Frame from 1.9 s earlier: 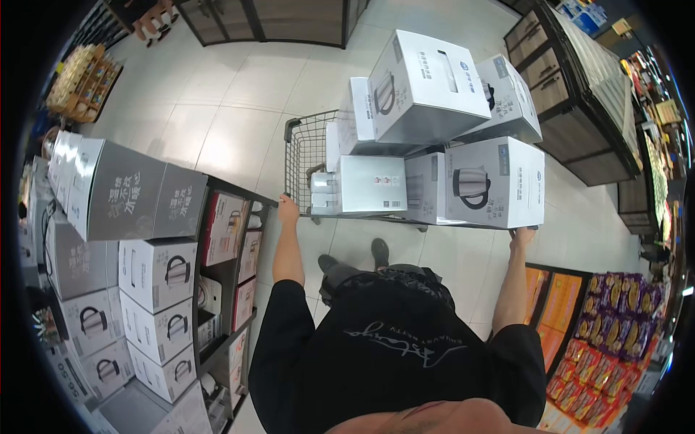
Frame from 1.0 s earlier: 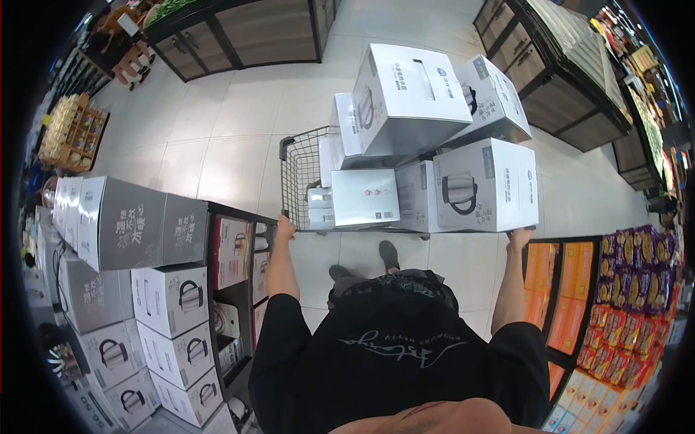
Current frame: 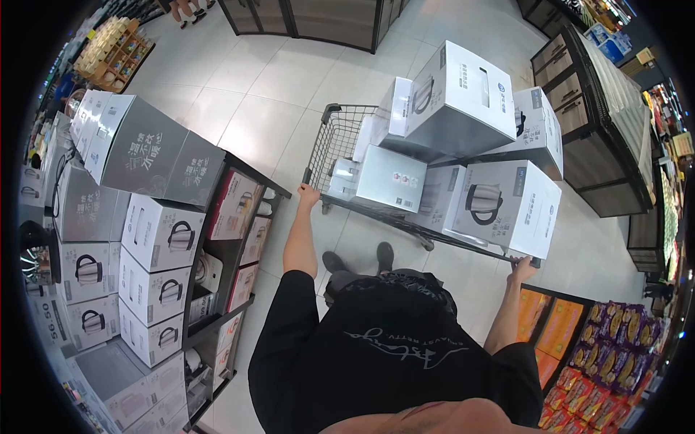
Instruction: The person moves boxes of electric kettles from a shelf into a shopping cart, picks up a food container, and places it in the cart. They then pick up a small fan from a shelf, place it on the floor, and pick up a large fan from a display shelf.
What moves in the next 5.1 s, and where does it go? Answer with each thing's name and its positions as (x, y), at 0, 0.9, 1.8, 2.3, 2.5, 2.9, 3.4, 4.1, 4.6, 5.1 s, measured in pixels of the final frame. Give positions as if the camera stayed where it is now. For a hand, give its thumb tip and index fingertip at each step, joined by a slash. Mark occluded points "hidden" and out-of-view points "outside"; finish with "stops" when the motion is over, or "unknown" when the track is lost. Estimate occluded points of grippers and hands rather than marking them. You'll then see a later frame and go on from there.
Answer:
metal wire shopping cart: (415, 190) (420, 184) (409, 175) stops
white and gray electric kettle box: (135, 145) (135, 145) (135, 145) (131, 138) (130, 134) (160, 141) (299, 175) (424, 177) (424, 171) (433, 172)
left hand: (320, 188)/(303, 184) (303, 261)/(302, 265) (147, 186)/(126, 197) (148, 177)/(128, 189) (145, 180)/(123, 192) (161, 199)/(129, 188) (248, 225)/(247, 183) (371, 212)/(377, 168) (374, 203)/(374, 163) (383, 204)/(378, 163)
right hand: (527, 256)/(529, 254) (523, 257)/(524, 257) (166, 95)/(165, 102) (169, 97)/(167, 105) (172, 90)/(171, 98) (220, 99)/(221, 97) (328, 209)/(329, 193) (444, 206)/(439, 198) (443, 203)/(434, 194) (452, 230)/(438, 211)

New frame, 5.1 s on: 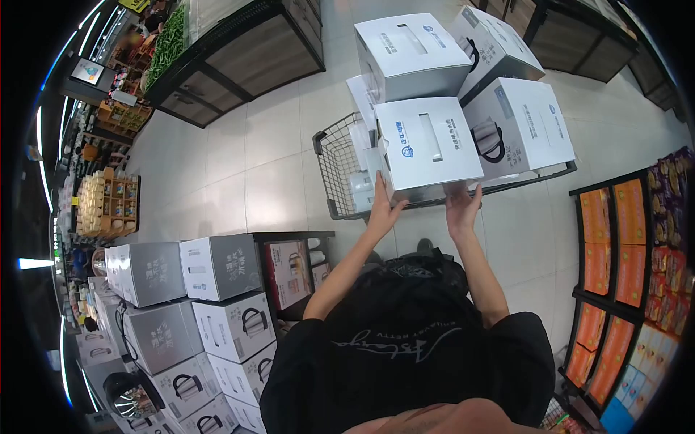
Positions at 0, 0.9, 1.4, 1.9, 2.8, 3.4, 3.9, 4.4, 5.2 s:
white and gray electric kettle box: (428, 149) (430, 145) (426, 141) (418, 144) (417, 143) (410, 143) (416, 142) (421, 135) (421, 135)
left hand: (407, 203)/(379, 173) (415, 189)/(384, 147) (411, 188)/(386, 148) (407, 187)/(383, 146) (409, 199)/(369, 153) (397, 203)/(378, 180) (391, 204)/(379, 185) (398, 205)/(382, 183) (389, 206)/(357, 211)
right hand: (480, 186)/(458, 178) (401, 191)/(409, 153) (393, 186)/(396, 153) (388, 185)/(391, 151) (409, 196)/(399, 150) (421, 188)/(406, 143) (424, 188)/(409, 142) (603, 150)/(592, 140) (559, 140)/(554, 143)

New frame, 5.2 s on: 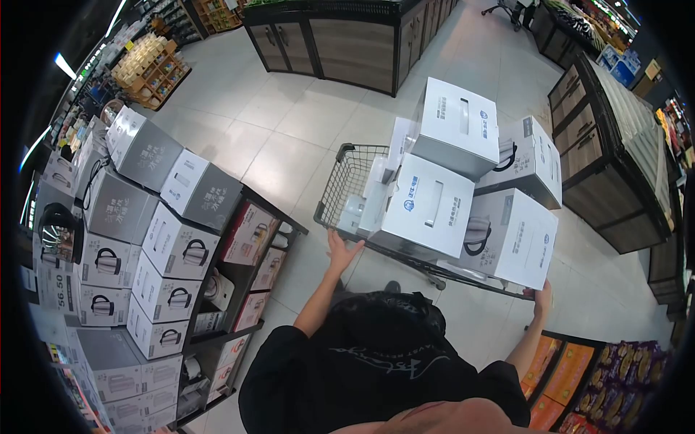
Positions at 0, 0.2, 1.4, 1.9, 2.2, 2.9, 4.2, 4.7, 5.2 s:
metal wire shopping cart: (424, 226) (422, 226) (426, 227) (428, 223) (428, 219) (426, 219) (337, 137) stops
left hand: (362, 243)/(336, 230) (357, 238)/(339, 236) (353, 209)/(359, 212) (347, 224)/(348, 227) (328, 245)/(327, 250) (332, 257)/(331, 261) (333, 234)/(337, 241) (291, 163)/(293, 168) (247, 118)/(251, 120)
right hand: (539, 276)/(533, 276) (538, 276)/(533, 275) (528, 283)/(524, 285) (522, 286)/(520, 286) (519, 286)/(515, 285) (513, 285)/(511, 287) (525, 307)/(519, 301) (339, 200)/(340, 205) (301, 141)/(307, 142)

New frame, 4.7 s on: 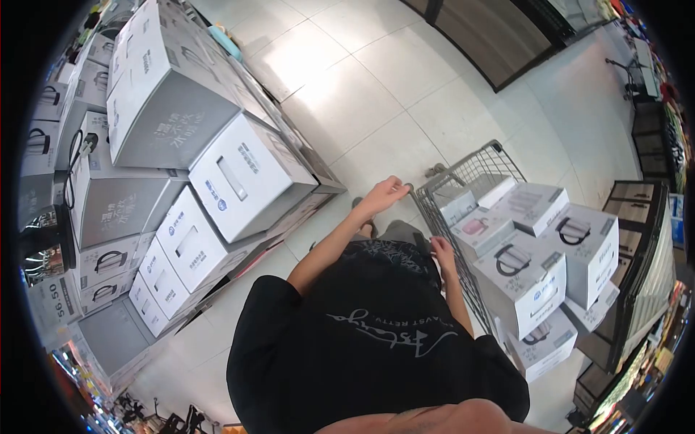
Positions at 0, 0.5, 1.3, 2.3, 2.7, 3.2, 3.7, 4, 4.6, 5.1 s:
metal wire shopping cart: (489, 239) (489, 239) (489, 239) (489, 239) (489, 239) (489, 239) (489, 239) (489, 239) (489, 239) (463, 231)
plastic food container with colorful label: hidden hidden (277, 125) (277, 125) (273, 123) (273, 85) (296, 50) (306, 60) (341, 87) (355, 110)
left hand: (406, 188)/(401, 187) (373, 104)/(374, 104) (296, 85)/(303, 90) (257, 111)/(258, 120) (257, 104)/(264, 110) (288, 78)/(296, 84) (317, 39)/(323, 51) (331, 45)/(337, 56) (436, 169)/(448, 178) (434, 163)/(444, 174)
right hand: (433, 239)/(430, 239) (406, 128)/(411, 131) (377, 47)/(378, 51) (314, 9)/(316, 11) (292, 17)/(294, 19) (278, 30)/(279, 33) (282, 30)/(275, 51) (292, 44)/(290, 63) (322, 66)/(325, 86) (336, 90)/(340, 108)

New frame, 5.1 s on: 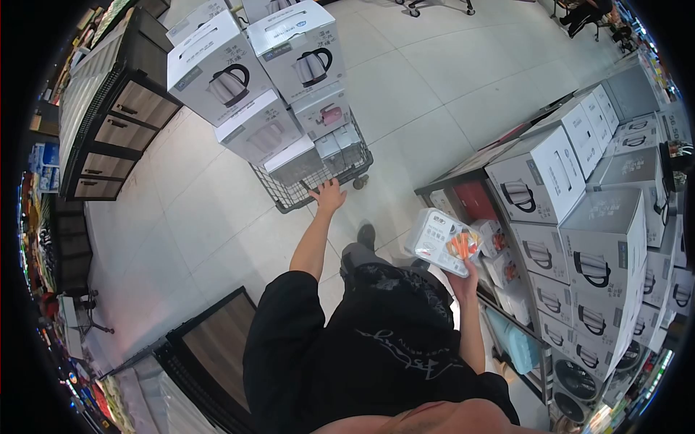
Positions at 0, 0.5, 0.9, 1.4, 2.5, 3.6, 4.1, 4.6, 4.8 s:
metal wire shopping cart: (295, 136) (303, 148) (309, 161) (316, 183) (337, 209) (324, 207) (324, 198) stops
plastic food container with colorful label: (444, 242) (441, 238) (437, 236) (436, 239) (459, 269) (437, 265) (428, 263) (430, 270) (430, 272)
left hand: (346, 193)/(334, 181) (350, 207)/(340, 191) (359, 220)/(349, 204) (369, 238)/(362, 224) (386, 258)/(378, 248) (309, 265)/(294, 245) (309, 262)/(295, 243) stops
right hand: (468, 260)/(456, 246) (464, 253)/(452, 241) (460, 249)/(447, 239) (460, 248)/(446, 241) (483, 279)/(468, 271) (461, 279)/(448, 266) (454, 277)/(440, 265) unknown

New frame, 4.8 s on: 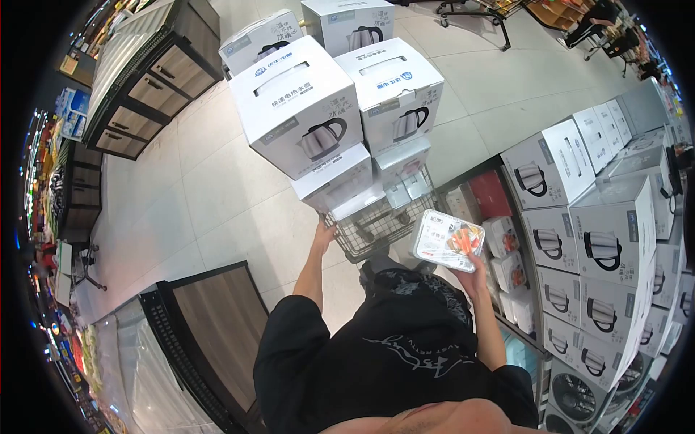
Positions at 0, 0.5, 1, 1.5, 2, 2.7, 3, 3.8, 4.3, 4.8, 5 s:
metal wire shopping cart: (364, 176) (366, 172) (367, 174) (372, 188) stops
plastic food container with colorful label: (451, 244) (452, 249) (452, 247) (430, 255) (424, 273) (357, 263) (366, 243) (375, 225) stops
left hand: (335, 229)/(326, 210) (333, 227)/(324, 206) (338, 226)/(323, 219) (369, 269)/(369, 258) (402, 302)/(384, 273) (334, 288)/(337, 276) (349, 258)/(331, 258) (360, 236)/(353, 231) (356, 239)/(349, 232) (358, 238)/(350, 230) (358, 233)/(349, 226)

